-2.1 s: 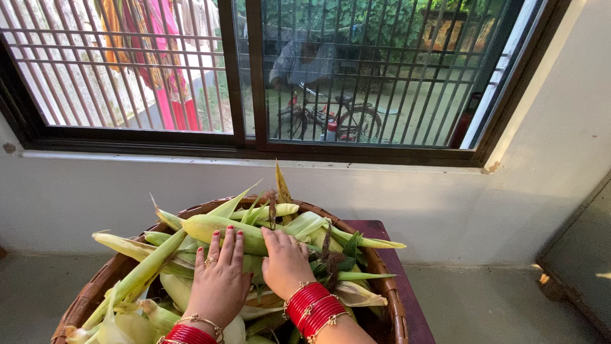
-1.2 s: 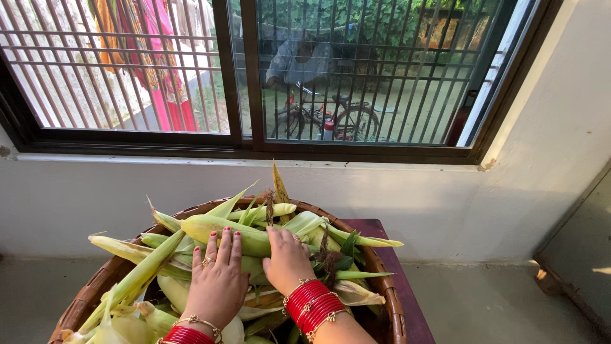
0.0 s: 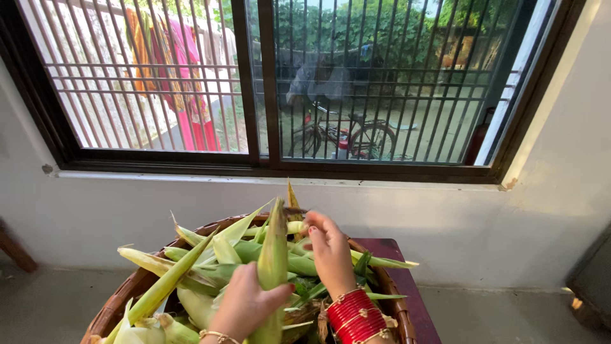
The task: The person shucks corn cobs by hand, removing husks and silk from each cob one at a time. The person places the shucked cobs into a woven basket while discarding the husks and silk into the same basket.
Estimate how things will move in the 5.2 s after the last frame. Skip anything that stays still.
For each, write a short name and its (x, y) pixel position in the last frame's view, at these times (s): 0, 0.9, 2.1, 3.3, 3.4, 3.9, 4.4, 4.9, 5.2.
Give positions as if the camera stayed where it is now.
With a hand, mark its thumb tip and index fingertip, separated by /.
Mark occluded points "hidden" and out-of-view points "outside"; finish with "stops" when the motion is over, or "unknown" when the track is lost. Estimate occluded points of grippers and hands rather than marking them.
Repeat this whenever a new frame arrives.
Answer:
corn cob in pale green husk: (272, 272) (284, 292) (253, 288) (206, 283) (218, 285) (242, 253) (184, 246) (213, 252) (221, 253)
left hand: (289, 287)/(265, 274) (269, 266)/(292, 275) (257, 250)/(264, 261) (195, 235)/(204, 246) (209, 236)/(217, 246) (240, 241)/(246, 251) (181, 236)/(198, 238) (214, 244)/(226, 246) (212, 244)/(242, 245)
right hand: (312, 227)/(305, 216) (291, 232)/(278, 237) (269, 246)/(281, 249) (259, 272)/(267, 253) (231, 327)/(247, 267) (234, 293)/(264, 287) (237, 330)/(267, 323) (246, 277)/(264, 241) (256, 271)/(255, 281)

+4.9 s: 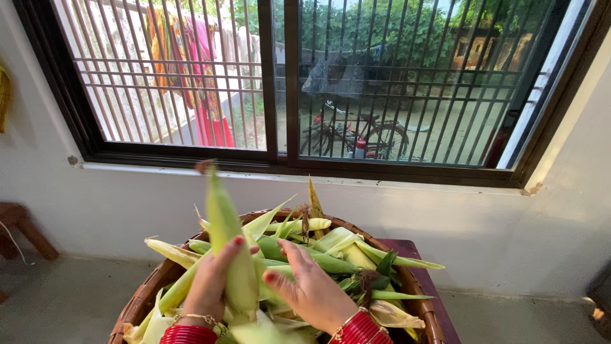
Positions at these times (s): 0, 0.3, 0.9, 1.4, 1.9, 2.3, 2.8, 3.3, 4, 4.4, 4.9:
corn cob in pale green husk: (232, 248) (241, 250) (219, 237) (239, 251) (253, 262) (282, 295) (282, 293) (273, 290) (224, 290) (220, 283) (229, 269)
left hand: (235, 241)/(245, 243) (233, 241)/(261, 243) (236, 245)/(250, 244) (243, 239)/(249, 247) (245, 246)/(259, 243) (276, 258)/(295, 289) (291, 262)/(294, 268) (271, 248)/(283, 262) (187, 235)/(195, 234) (180, 229)/(203, 240) (229, 248)/(225, 244)
right hand: (269, 275)/(284, 240) (275, 269)/(273, 279) (253, 319)/(270, 281) outside (279, 323)/(285, 304) (307, 233)/(300, 240) (300, 242)/(301, 247) (315, 239)/(307, 247) (313, 256)/(331, 239) (240, 337)/(284, 322) (234, 322)/(272, 323)

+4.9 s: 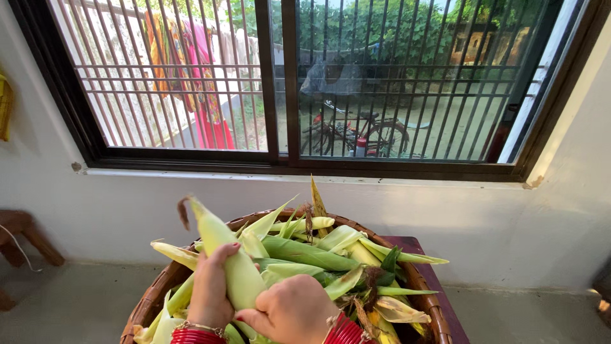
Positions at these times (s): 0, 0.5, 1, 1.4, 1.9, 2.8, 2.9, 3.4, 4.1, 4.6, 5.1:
corn cob in pale green husk: (234, 268) (232, 267) (280, 296) (266, 289) (205, 273) (248, 255) (261, 258) (299, 280) (290, 280) (262, 279) (285, 280)
left hand: (233, 247)/(229, 243) (228, 257)/(239, 244) (297, 273)/(298, 277) (256, 241)/(277, 257) (159, 243)/(188, 241) (251, 253)/(258, 245) (263, 263)/(267, 247) (308, 308)/(293, 278) (293, 254)/(287, 272) (260, 238)/(267, 256) (305, 275)/(291, 269)
right hand: (239, 318)/(277, 320) (272, 342)/(274, 334) (296, 247)/(299, 253) (319, 233)/(313, 241) (339, 240)/(356, 232) (271, 315)/(275, 280) (274, 307)/(278, 266) (312, 234)/(313, 241) (311, 235)/(308, 237) (324, 234)/(318, 239) (307, 240)/(306, 243)

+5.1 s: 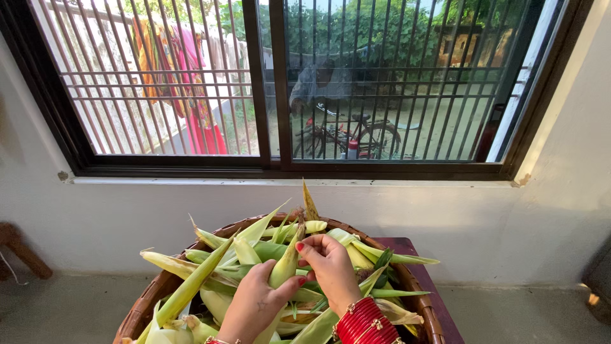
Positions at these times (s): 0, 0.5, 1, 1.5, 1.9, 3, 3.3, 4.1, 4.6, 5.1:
corn cob in pale green husk: (279, 285) (278, 291) (212, 273) (211, 277) (206, 284) (203, 269) (286, 288) (282, 294) (273, 294) (197, 278)
left hand: (299, 279)/(285, 274) (286, 264)/(286, 269) (164, 247)/(193, 251) (161, 238)/(185, 250) (147, 243)/(177, 248) (175, 238)/(187, 231) (277, 257)/(286, 254) (284, 258)/(290, 283) (284, 263)/(281, 253) (143, 246)/(167, 247)
right hand: (301, 244)/(300, 247) (310, 247)/(303, 249) (334, 278)/(339, 277) (245, 307)/(275, 318) (246, 309)/(260, 280) (269, 320)/(285, 311) (302, 242)/(300, 249) (299, 244)/(294, 250) (304, 261)/(292, 265) (346, 248)/(351, 255)

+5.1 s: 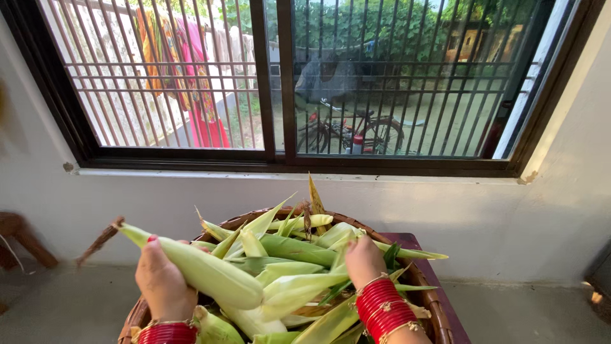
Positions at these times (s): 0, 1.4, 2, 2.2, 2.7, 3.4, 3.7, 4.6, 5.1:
corn cob in pale green husk: (202, 270) (271, 282) (285, 293) (281, 297) (283, 299) (275, 307) (275, 308) (242, 270) (226, 288)
left hand: (149, 238)/(172, 239) (267, 260)/(288, 274) (292, 261)/(297, 272) (291, 264)/(295, 266) (296, 259)/(301, 270) (296, 262)/(295, 278) (290, 255)/(291, 266) (211, 243)/(208, 228) (174, 226)/(191, 235)
right hand: (350, 242)/(356, 249) (304, 238)/(298, 243) (314, 240)/(311, 245) (309, 246)/(307, 256) (304, 239)/(298, 255) (296, 244)/(292, 253) (295, 248)/(290, 255) (345, 240)/(347, 254) outside/(259, 280)

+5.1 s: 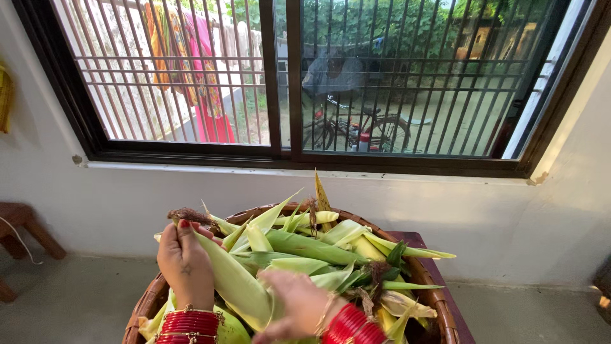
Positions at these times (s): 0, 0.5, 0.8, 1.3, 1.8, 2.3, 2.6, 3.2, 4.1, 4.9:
corn cob in pale green husk: (232, 281) (253, 226) (256, 234) (248, 245) (219, 222) (285, 279) (296, 283) (288, 298) (272, 302) (300, 294)
left hand: (182, 219)/(199, 228) (278, 242)/(257, 233) (272, 247)/(260, 232) (253, 236)/(260, 237) (243, 226)/(222, 212) (305, 269)/(294, 248) (305, 252)/(304, 264) (306, 268)/(305, 248) (252, 231)/(269, 242) (293, 258)/(303, 255)
right hand: (260, 341)/(265, 274) (256, 290)/(291, 268) (252, 305)/(294, 298) (260, 310)/(274, 324) (262, 331)/(274, 328) (322, 224)/(325, 218) (334, 219)/(335, 219) (308, 237)/(303, 240) (291, 246)/(295, 250) (327, 219)/(317, 220)

